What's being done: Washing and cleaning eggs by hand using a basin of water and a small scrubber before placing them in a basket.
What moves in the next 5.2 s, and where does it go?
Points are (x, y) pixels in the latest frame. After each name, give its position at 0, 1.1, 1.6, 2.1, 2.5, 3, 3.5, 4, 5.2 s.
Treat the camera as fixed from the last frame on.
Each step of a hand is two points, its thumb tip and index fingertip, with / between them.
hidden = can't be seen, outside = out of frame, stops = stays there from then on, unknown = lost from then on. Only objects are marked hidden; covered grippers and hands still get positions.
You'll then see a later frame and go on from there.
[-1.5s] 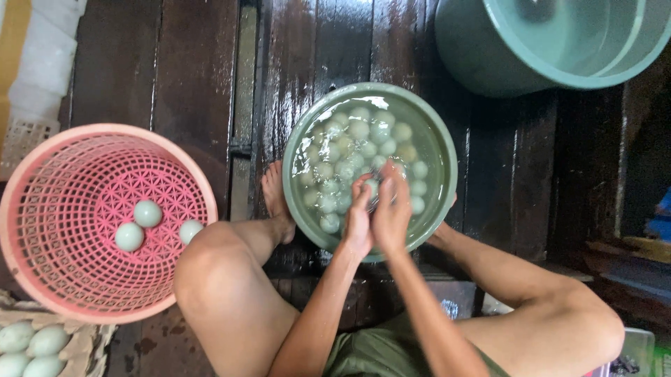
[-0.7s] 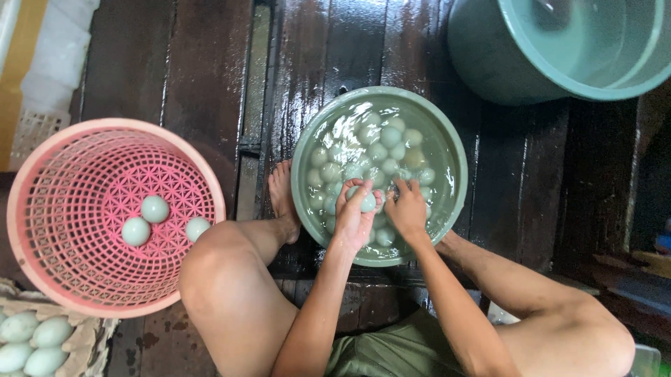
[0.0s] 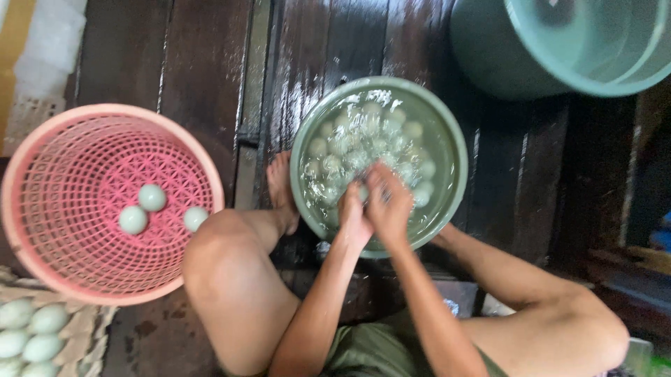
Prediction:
pale blue-green egg: (362, 193) (349, 112) (164, 255) (170, 250) stops
pale blue-green egg: hidden hidden hidden hidden hidden hidden (344, 197) (370, 185) (372, 199)
steel wool scrubber: (377, 186) (423, 205) (427, 208) (422, 213) (410, 215) (391, 204) (373, 200) (381, 184) (400, 176)
left hand: (361, 178)/(366, 174) (370, 141)/(346, 82) (179, 252)/(166, 239) (172, 242)/(160, 231) (270, 214)/(264, 180) (339, 218)/(334, 188) (353, 191)/(339, 185) (377, 199)/(378, 189) (377, 192)/(375, 195)
right hand: (364, 189)/(361, 183) (434, 192)/(429, 199) (437, 200)/(431, 201) (433, 202)/(429, 198) (435, 201)/(425, 195) (390, 204)/(401, 192) (376, 199)/(375, 190) (373, 171)/(374, 157) (397, 177)/(406, 164)

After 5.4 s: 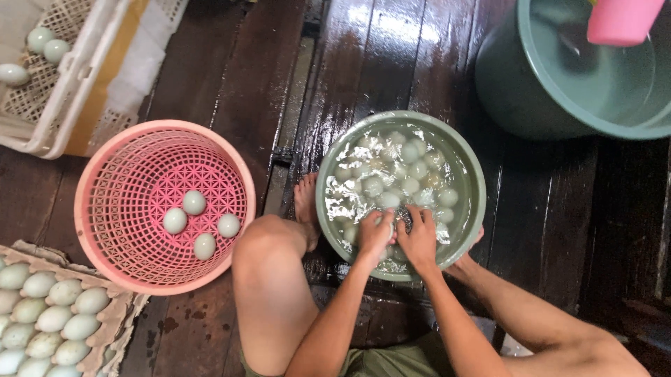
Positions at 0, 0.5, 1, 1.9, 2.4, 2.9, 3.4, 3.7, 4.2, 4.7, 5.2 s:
pale blue-green egg: (386, 221) hidden hidden hidden hidden (392, 226) (395, 230) (397, 232) (400, 236) (399, 233) (398, 230)
steel wool scrubber: (404, 219) (405, 229) (416, 233) (416, 227) (399, 233) (424, 209) (391, 231) (387, 237) (422, 227) (401, 230) (427, 206)
left hand: (392, 210)/(392, 217) (396, 211)/(400, 215) (401, 212)/(409, 222) (398, 217)/(405, 223) (387, 216)/(399, 219) (380, 201)/(400, 210) (393, 203)/(400, 210) (392, 208)/(398, 213) (398, 222)/(403, 224) (393, 210)/(403, 210) (391, 206)/(403, 207)
right hand: (403, 222)/(408, 207) (399, 217)/(401, 204) (417, 217)/(411, 214) (407, 219)/(409, 215) (397, 226)/(398, 215) (417, 207)/(425, 196) (396, 215)/(393, 209) (393, 220)/(390, 212) (414, 221)/(412, 214) (394, 220)/(394, 210) (430, 196)/(424, 191)

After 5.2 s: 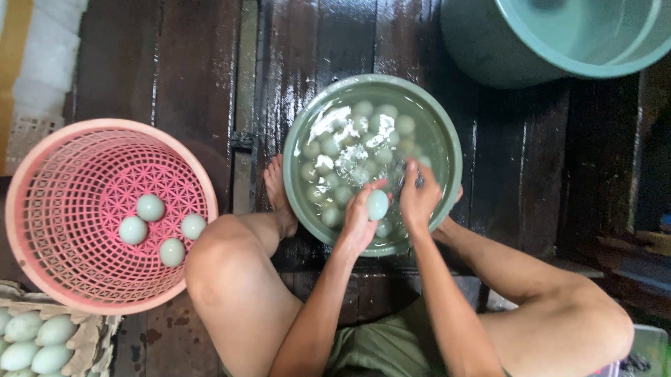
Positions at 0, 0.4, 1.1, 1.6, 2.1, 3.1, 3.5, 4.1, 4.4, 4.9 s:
pale blue-green egg: (377, 204) (361, 191) hidden hidden (376, 202) hidden hidden hidden hidden (370, 201)
steel wool scrubber: (405, 176) (394, 186) (382, 202) (372, 203) (387, 178) (375, 196) (379, 197) (369, 210) (370, 212) (382, 182)
left hand: (368, 180)/(380, 179) (347, 169)/(365, 176) (365, 174)/(376, 180) (357, 174)/(372, 181) (360, 182)/(375, 187) (362, 180)/(375, 178) (360, 177)/(378, 176) (359, 182)/(376, 186) stops
right hand: (406, 165)/(400, 160) (389, 181)/(393, 175) (378, 190)/(374, 178) (377, 192)/(375, 181) (394, 173)/(390, 166) (380, 188)/(378, 179) (372, 191)/(366, 179) (369, 188)/(369, 178) (373, 188)/(371, 183) (381, 180)/(372, 178)

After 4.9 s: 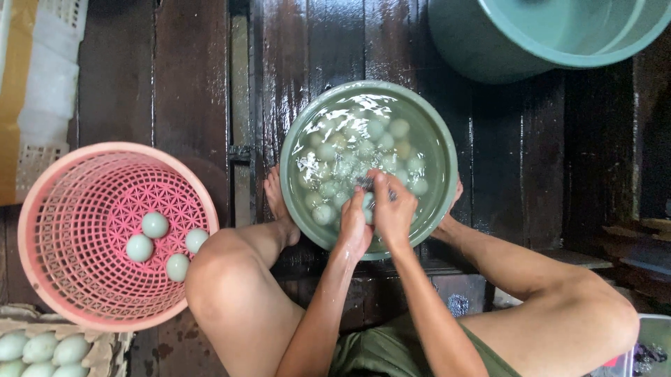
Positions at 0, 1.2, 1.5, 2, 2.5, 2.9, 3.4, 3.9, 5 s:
pale blue-green egg: (368, 205) hidden hidden (362, 199) (374, 200) (379, 207) (373, 202) (355, 194) (370, 202)
steel wool scrubber: (377, 186) (368, 198) (376, 204) (378, 204) (382, 187) (386, 182) (402, 150) (388, 192) (386, 205)
left hand: (360, 187)/(373, 187) (357, 182)/(373, 184) (360, 180)/(376, 183) (359, 177)/(373, 175) (361, 184)/(377, 187) (366, 188)/(379, 194) (359, 179)/(379, 177) (350, 180)/(360, 176) (365, 181)/(378, 176)
right hand: (376, 185)/(367, 183) (388, 185)/(384, 178) (366, 197)/(362, 182) (377, 190)/(377, 178) (378, 188)/(372, 178) (387, 188)/(381, 179) (419, 135)/(407, 133) (385, 176)/(385, 180) (381, 187)/(374, 177)

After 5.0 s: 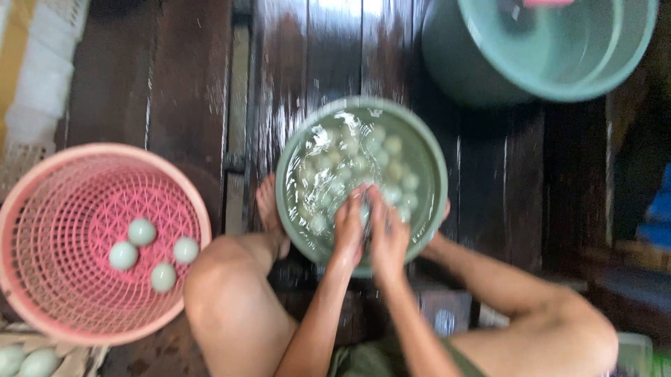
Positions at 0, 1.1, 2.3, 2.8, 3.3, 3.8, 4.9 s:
steel wool scrubber: (381, 216) (419, 162) (381, 203) (377, 209) (396, 178) (366, 205) (373, 214)
left hand: (360, 191)/(372, 187) (343, 187)/(369, 185) (346, 192)/(367, 196) (346, 190)/(355, 175) (355, 191)/(375, 190) (353, 190)/(369, 190) (355, 193)/(361, 187)
right hand: (377, 198)/(370, 188) (420, 154)/(416, 148) (373, 206)/(369, 195) (374, 211)/(365, 202) (390, 174)/(394, 161) (354, 196)/(353, 185) (366, 198)/(363, 188)

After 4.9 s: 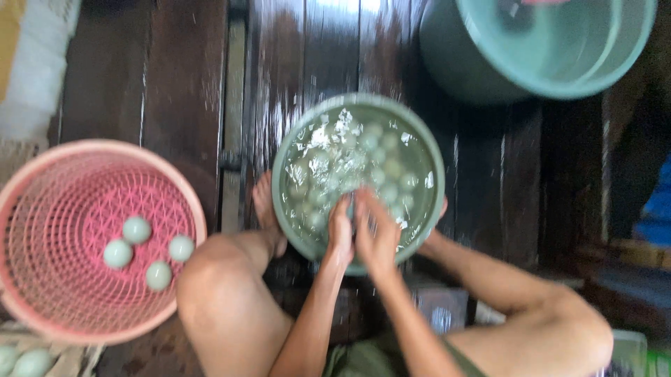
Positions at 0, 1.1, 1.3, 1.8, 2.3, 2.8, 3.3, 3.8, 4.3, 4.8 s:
steel wool scrubber: (367, 217) (387, 194) (375, 202) (367, 213) (360, 222) (373, 212) (380, 207) (368, 199) (369, 215) (360, 227)
left hand: (350, 197)/(356, 190) (351, 187)/(344, 183) (342, 185)/(349, 186) (354, 195)/(364, 199) (356, 196)/(364, 198) (333, 190)/(347, 195) (350, 190)/(352, 184) (348, 198)/(361, 193) (347, 197)/(359, 193) (349, 201)/(365, 203)
right hand: (360, 201)/(357, 191) (373, 193)/(384, 180) (379, 193)/(372, 190) (359, 203)/(356, 191) (358, 208)/(352, 198) (379, 203)/(374, 197) (378, 197)/(381, 188) (348, 207)/(345, 193) (359, 209)/(355, 194) (358, 217)/(355, 203)

